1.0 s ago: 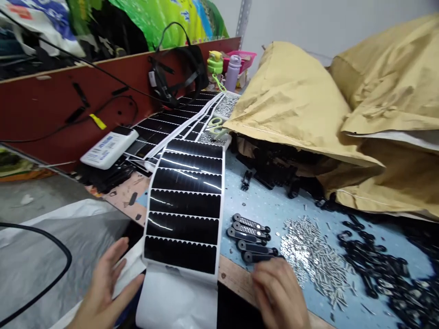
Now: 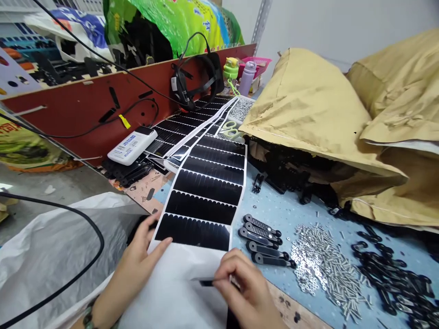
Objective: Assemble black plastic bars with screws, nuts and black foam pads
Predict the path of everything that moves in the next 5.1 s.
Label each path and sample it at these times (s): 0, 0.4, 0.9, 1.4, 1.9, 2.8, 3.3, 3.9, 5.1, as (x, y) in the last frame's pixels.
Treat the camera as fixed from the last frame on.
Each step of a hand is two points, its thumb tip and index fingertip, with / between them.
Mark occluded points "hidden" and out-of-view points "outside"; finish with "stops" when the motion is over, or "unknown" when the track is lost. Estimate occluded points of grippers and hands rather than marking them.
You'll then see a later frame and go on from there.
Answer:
black foam pad strip: (206, 282) (234, 269) (264, 233) (260, 227) (260, 226) hidden hidden hidden hidden
left hand: (169, 239)/(160, 214) (223, 273)/(238, 275) (235, 236)/(254, 225) (239, 235)/(255, 229) (249, 232)/(261, 227) (246, 230)/(256, 219) (248, 232)/(257, 219) (247, 242)/(262, 228) (261, 276)/(270, 224)
right hand: (217, 277)/(214, 284) (239, 271)/(239, 245) (279, 235)/(278, 248) (270, 226)/(270, 239) (264, 226)/(274, 235) (270, 214)/(272, 227) (268, 215)/(268, 227) (267, 234)/(270, 222) (298, 278)/(291, 260)

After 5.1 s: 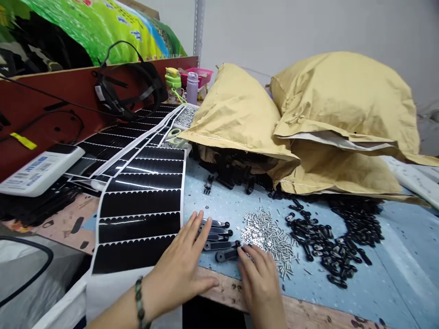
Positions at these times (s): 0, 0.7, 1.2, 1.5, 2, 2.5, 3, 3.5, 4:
black plastic bar: hidden hidden hidden hidden (228, 199) (221, 213) (230, 228) (233, 227) (237, 234)
small black ball-end link: hidden hidden hidden hidden hidden (282, 198) (242, 224) (242, 224) (244, 238)
left hand: (210, 276)/(210, 223) (211, 249)/(221, 222) unknown
right hand: (242, 264)/(236, 250) (212, 254)/(214, 226) (235, 205)/(232, 198) (211, 178)/(222, 164) (274, 200)/(270, 192) (282, 201)/(273, 196) (241, 226)/(238, 226) (244, 231)/(243, 228) (244, 241)/(240, 230)

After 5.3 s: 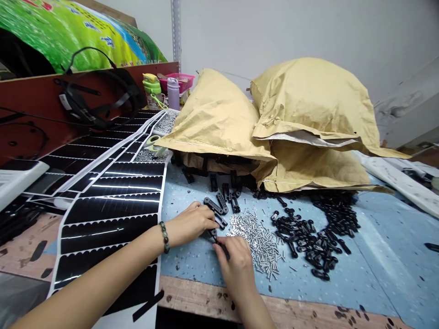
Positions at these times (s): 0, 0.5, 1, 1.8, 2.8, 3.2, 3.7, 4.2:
black plastic bar: (219, 219) (219, 219) (217, 229) (218, 215) (215, 211) (218, 231) (219, 229) (213, 224)
left hand: (212, 225)/(219, 232) (207, 229)/(217, 231) (212, 234)/(224, 214) (226, 221)/(227, 216) (217, 214)/(219, 213) (217, 227)/(227, 228) (218, 222)/(226, 226) (214, 219)/(221, 224)
right hand: (220, 243)/(217, 244) (219, 246)/(215, 247) (226, 230)/(221, 219) (228, 215)/(227, 212) (227, 226)/(228, 229) (230, 238)/(223, 233) (230, 236)/(225, 233) (225, 234)/(219, 231)

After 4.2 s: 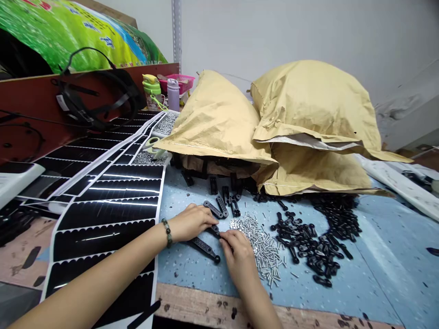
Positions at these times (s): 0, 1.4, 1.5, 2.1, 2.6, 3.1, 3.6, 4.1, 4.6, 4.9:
black plastic bar: (213, 209) (227, 203) (224, 206) (222, 232) (220, 227) (218, 230) (222, 224) stops
black plastic bar: (222, 206) (222, 206) (222, 206) (222, 206) (222, 206) (222, 206) (219, 195) (230, 200) (222, 193) (221, 192)
left hand: (213, 224)/(220, 229) (227, 206)/(227, 210) (227, 210)/(226, 211) (223, 228)/(224, 232) (223, 222)/(227, 225) (216, 225)/(220, 228) (224, 189)/(227, 193) (235, 207)/(230, 207) (225, 194)/(221, 196) (222, 196)/(223, 196)
right hand: (225, 239)/(218, 236) (239, 208)/(235, 206) (235, 209)/(232, 207) (233, 237)/(229, 241) (232, 236)/(226, 233) (226, 226)/(224, 224) (251, 201)/(247, 196) (241, 205)/(232, 202) (230, 222)/(229, 223) (231, 219)/(228, 217)

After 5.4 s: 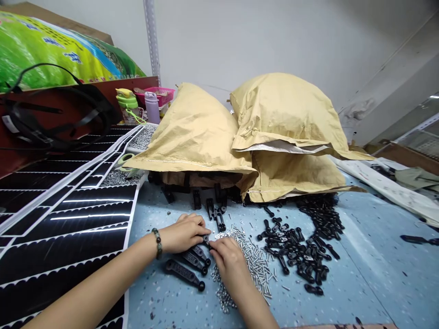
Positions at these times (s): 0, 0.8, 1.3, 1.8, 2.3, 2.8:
black plastic bar: hidden (208, 215) (212, 214) (205, 216) (203, 223) (200, 211)
left hand: (205, 237)/(213, 238) (217, 205)/(217, 208) (221, 218)/(218, 218) (212, 218)/(208, 221) (210, 226)/(211, 224) (203, 212)/(208, 209)
right hand: (216, 249)/(209, 243) (267, 210)/(264, 203) (227, 217)/(220, 213) (220, 227)/(216, 221) (216, 223)/(209, 217) (213, 230)/(211, 233)

